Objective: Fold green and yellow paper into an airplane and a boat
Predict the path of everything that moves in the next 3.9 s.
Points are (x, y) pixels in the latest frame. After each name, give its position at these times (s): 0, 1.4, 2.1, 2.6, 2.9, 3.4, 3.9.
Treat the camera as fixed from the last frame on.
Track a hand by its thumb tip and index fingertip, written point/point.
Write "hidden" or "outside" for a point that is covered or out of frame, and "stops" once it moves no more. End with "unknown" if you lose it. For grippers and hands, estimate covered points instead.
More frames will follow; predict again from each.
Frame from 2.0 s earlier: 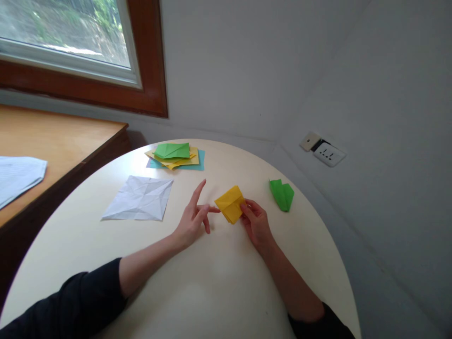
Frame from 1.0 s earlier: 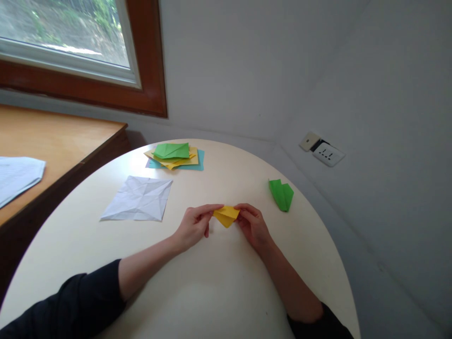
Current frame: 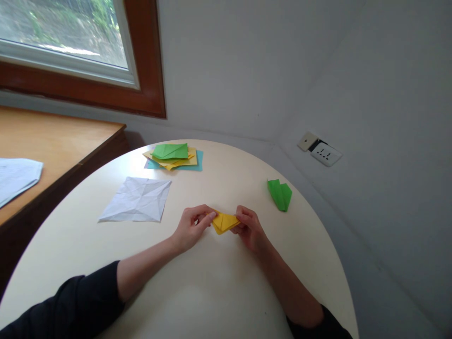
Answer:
yellow origami paper boat: (225, 222) (218, 234) (218, 231) (220, 227) (218, 226) (218, 225) (226, 216)
left hand: (216, 213)/(217, 220) (214, 225)/(217, 204) (215, 223)/(216, 202) (217, 218)/(216, 199) (219, 215)/(217, 200) (218, 212)/(214, 195) (223, 226)/(207, 186)
right hand: (237, 214)/(244, 224) (225, 218)/(228, 233) (222, 220)/(220, 233) (224, 215)/(221, 227) (222, 220)/(227, 222) (221, 227)/(221, 228) (229, 219)/(237, 226)

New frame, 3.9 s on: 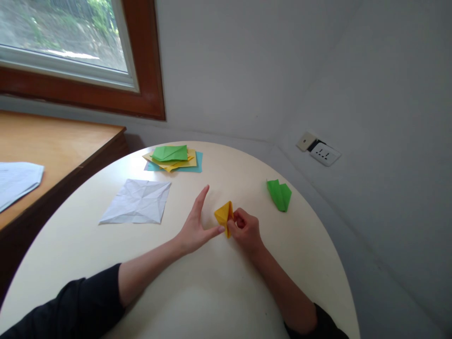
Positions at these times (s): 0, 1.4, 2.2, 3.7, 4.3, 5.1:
left hand: (223, 227)/(207, 187) (222, 228)/(212, 190) (215, 218)/(215, 192) (221, 219)/(224, 211) (218, 212)/(213, 218) (214, 210)/(207, 213)
right hand: (229, 220)/(236, 226) (223, 222)/(224, 204) (226, 217)/(235, 200) (227, 219)/(239, 198) (230, 216)/(235, 197) (230, 217)/(229, 202)

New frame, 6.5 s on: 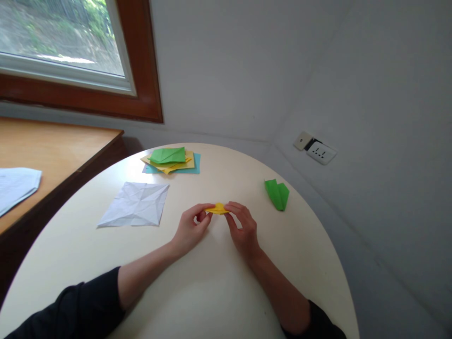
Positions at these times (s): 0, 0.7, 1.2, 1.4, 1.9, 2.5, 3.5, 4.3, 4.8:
yellow origami paper boat: (218, 209) (217, 215) (218, 215) (220, 214) (222, 211) (219, 212) (217, 210) (218, 211) (241, 213)
left hand: (209, 214)/(216, 208) (212, 211)/(215, 208) (214, 208)/(216, 209) (214, 211)/(217, 206) (217, 221)/(221, 211) (217, 214)/(216, 207) (207, 210)/(211, 200) (206, 207)/(208, 194) (205, 206)/(207, 195)
right hand: (228, 213)/(223, 209) (224, 214)/(223, 212) (223, 212)/(224, 210) (225, 210)/(225, 209) (228, 208)/(226, 205) (227, 211)/(224, 200) (228, 210)/(226, 197) (234, 206)/(229, 197) (255, 210)/(254, 204)

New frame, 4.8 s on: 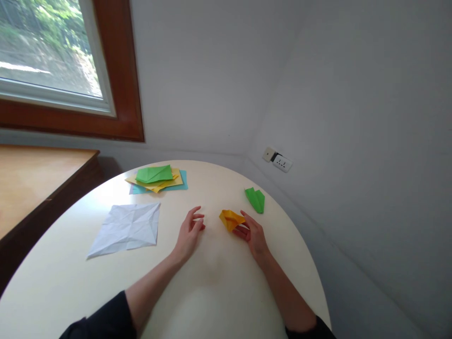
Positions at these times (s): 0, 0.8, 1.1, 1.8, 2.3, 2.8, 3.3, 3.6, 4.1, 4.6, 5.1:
yellow origami paper boat: (231, 220) (260, 221) stops
creased white paper square: (128, 228) (128, 228) (128, 228) (128, 228) (124, 228) (149, 228) (185, 236) (185, 236) (190, 237) (196, 230) (196, 228)
left hand: (202, 218)/(201, 208) (201, 219)/(200, 211) (202, 220)/(203, 217) (201, 220)/(205, 225) (167, 218)/(155, 202) (171, 234)/(160, 218) (207, 249)/(198, 226) (204, 252)/(199, 227) (200, 248)/(201, 228) (179, 224)/(170, 211) (181, 224)/(178, 220)
right hand: (243, 215)/(240, 211) (272, 217)/(271, 214) (274, 217)/(272, 209) (212, 223)/(208, 214) (213, 223)/(209, 214) (213, 224)/(209, 214) (213, 222)/(208, 214) (213, 223)/(206, 219) (214, 223)/(211, 214) (220, 216)/(220, 208) (218, 220)/(218, 208)

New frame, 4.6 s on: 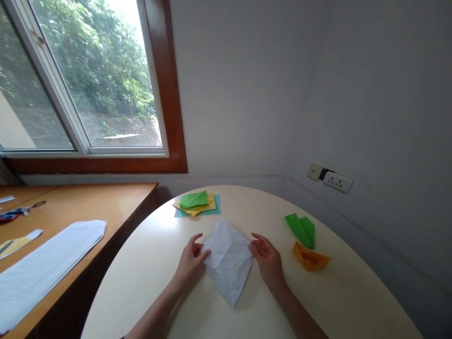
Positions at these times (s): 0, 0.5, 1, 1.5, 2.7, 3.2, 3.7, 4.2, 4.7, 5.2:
creased white paper square: (227, 258) (227, 254) (229, 247) (231, 250) (223, 249) (224, 246) (225, 249) stops
left hand: (209, 248)/(203, 235) (209, 248)/(208, 243) (207, 243)/(203, 244) (201, 245)/(203, 244) (203, 244)/(203, 242) (207, 247)/(203, 240) (215, 261)/(214, 240) (210, 266)/(220, 249) (212, 268)/(223, 258) (215, 275)/(230, 259)
right hand: (249, 244)/(250, 235) (246, 248)/(249, 235) (251, 243)/(256, 230) (251, 253)/(249, 247) (249, 252)/(250, 234) (241, 252)/(258, 231) (235, 262)/(258, 229) (240, 264)/(238, 237) (239, 261)/(232, 246) (236, 264)/(228, 251)

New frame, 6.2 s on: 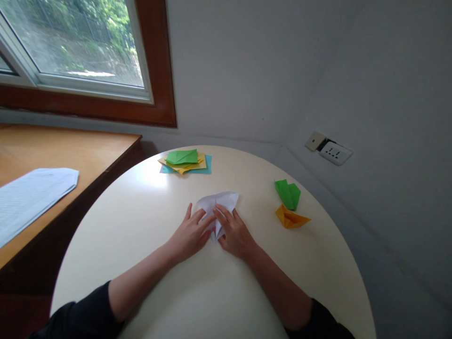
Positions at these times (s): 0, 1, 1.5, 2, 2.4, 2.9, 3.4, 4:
creased white paper square: (216, 210) (214, 214) (216, 216) (216, 214) (218, 215) (215, 215) (216, 216) (210, 220)
left hand: (206, 229)/(218, 215) (199, 210)/(193, 193) (204, 221)/(206, 204) (208, 221)/(204, 201) (209, 219)/(207, 202) (206, 212)/(207, 202) (204, 218)/(211, 204) (204, 216)/(206, 217)
right hand: (218, 227)/(212, 208) (209, 240)/(215, 206) (218, 227)/(228, 198) (223, 222)/(227, 196) (225, 223)/(226, 197) (224, 226)/(217, 205) (228, 222)/(223, 202) (222, 229)/(207, 218)

